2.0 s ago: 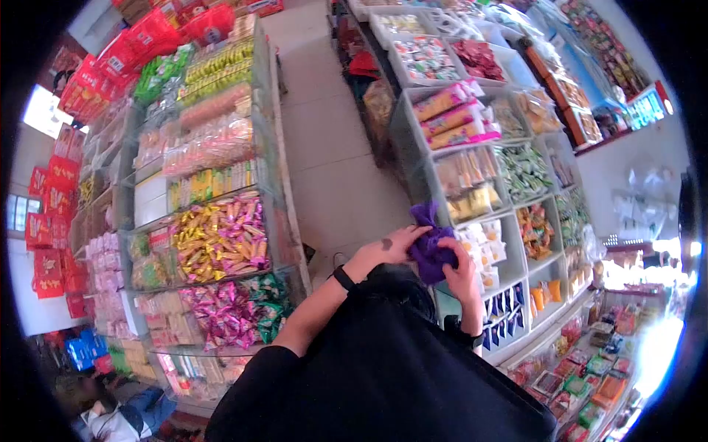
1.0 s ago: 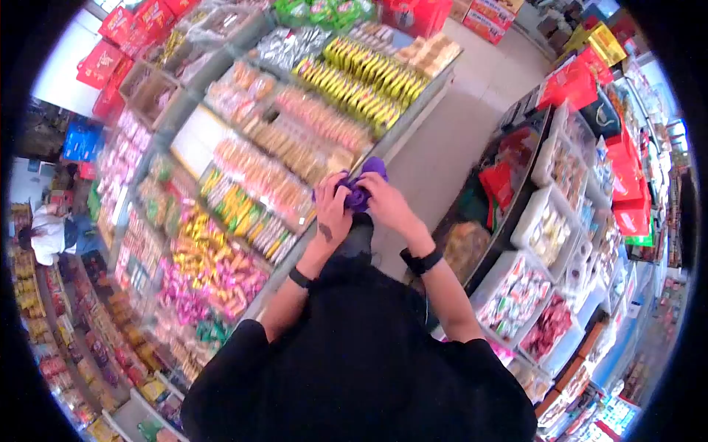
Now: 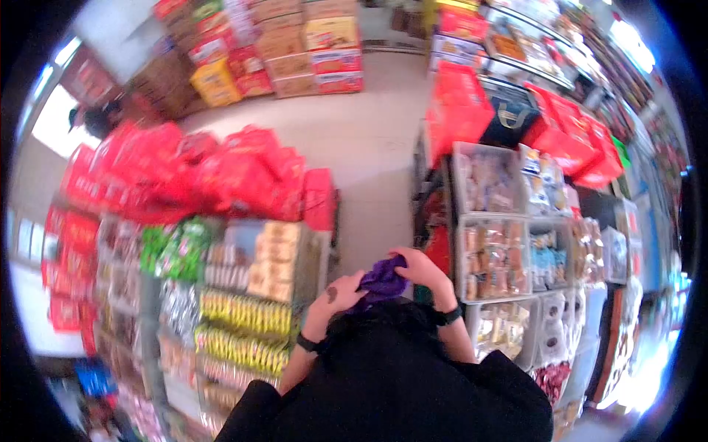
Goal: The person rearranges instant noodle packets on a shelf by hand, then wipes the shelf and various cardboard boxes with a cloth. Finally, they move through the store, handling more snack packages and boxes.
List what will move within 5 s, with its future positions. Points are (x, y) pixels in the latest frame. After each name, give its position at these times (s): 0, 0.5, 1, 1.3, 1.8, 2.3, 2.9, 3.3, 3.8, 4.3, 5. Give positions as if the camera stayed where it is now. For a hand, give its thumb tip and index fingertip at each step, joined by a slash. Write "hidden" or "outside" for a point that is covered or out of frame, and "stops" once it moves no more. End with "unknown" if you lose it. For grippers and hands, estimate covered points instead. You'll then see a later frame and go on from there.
purple cloth: (383, 282) (420, 208) (458, 73) (457, 94) (450, 76) (441, 38) (367, 21) (333, 18) (323, 26) (307, 28) (303, 30)
left hand: (365, 288)/(362, 275) (412, 203)/(408, 194) (441, 75)/(441, 63) (449, 105)/(449, 91) (435, 82)/(446, 77) (434, 46)/(438, 41) (357, 15)/(359, 14) (329, 18)/(329, 18) (319, 29)/(318, 30) (303, 30)/(303, 32) (301, 33)/(301, 35)
right hand: (399, 266)/(391, 249) (431, 202)/(423, 190) (480, 89)/(481, 80) (463, 110)/(468, 104) (454, 84)/(461, 79) (442, 34)/(443, 36) (380, 24)/(376, 23) (340, 16)/(336, 18) (329, 28)/(326, 25) (313, 30)/(309, 29) (306, 28)/(304, 28)

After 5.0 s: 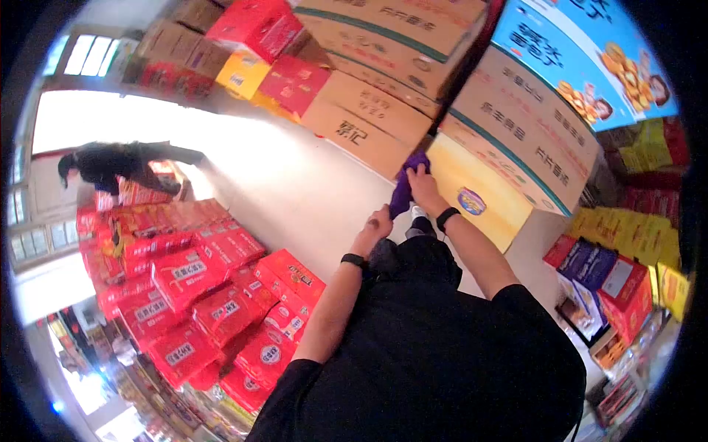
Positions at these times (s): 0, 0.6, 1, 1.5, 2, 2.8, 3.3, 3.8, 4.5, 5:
purple cloth: (406, 183) (446, 193) (440, 171) (366, 133) (328, 120) (389, 141) (371, 185) hidden hidden (368, 296)
left hand: (388, 212)/(387, 208) (404, 206)/(408, 201) (421, 184)/(423, 171) (338, 141)/(342, 131) (304, 137)/(307, 133) (359, 145)/(364, 136) (323, 133)/(337, 123) (316, 127)/(331, 117) (318, 129)/(335, 122) (323, 137)/(334, 124)
right hand: (414, 179)/(413, 170) (465, 196)/(469, 185) (443, 181)/(449, 170) (367, 132)/(368, 122) (331, 117)/(329, 114) (396, 150)/(400, 141) (385, 197)/(395, 188) (326, 281)/(336, 283) (325, 294)/(327, 297) (382, 289)/(385, 290)

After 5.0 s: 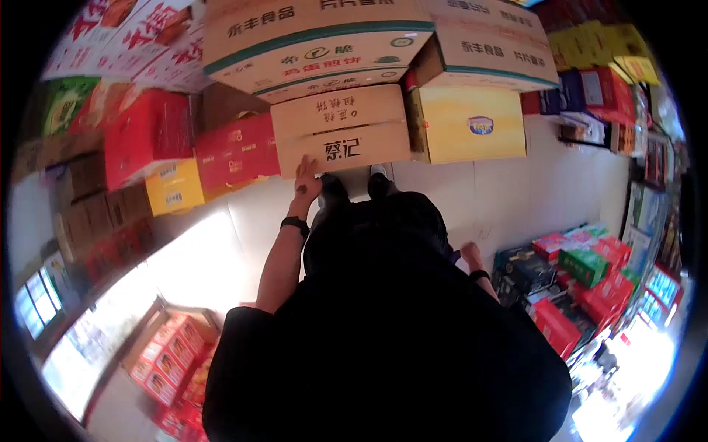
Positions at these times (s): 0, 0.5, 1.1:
left hand: (317, 174)/(315, 155) (320, 228)/(322, 218) (245, 370)/(239, 366)
right hand: (460, 243)/(461, 242) (325, 220)/(319, 216) (249, 373)/(246, 374)

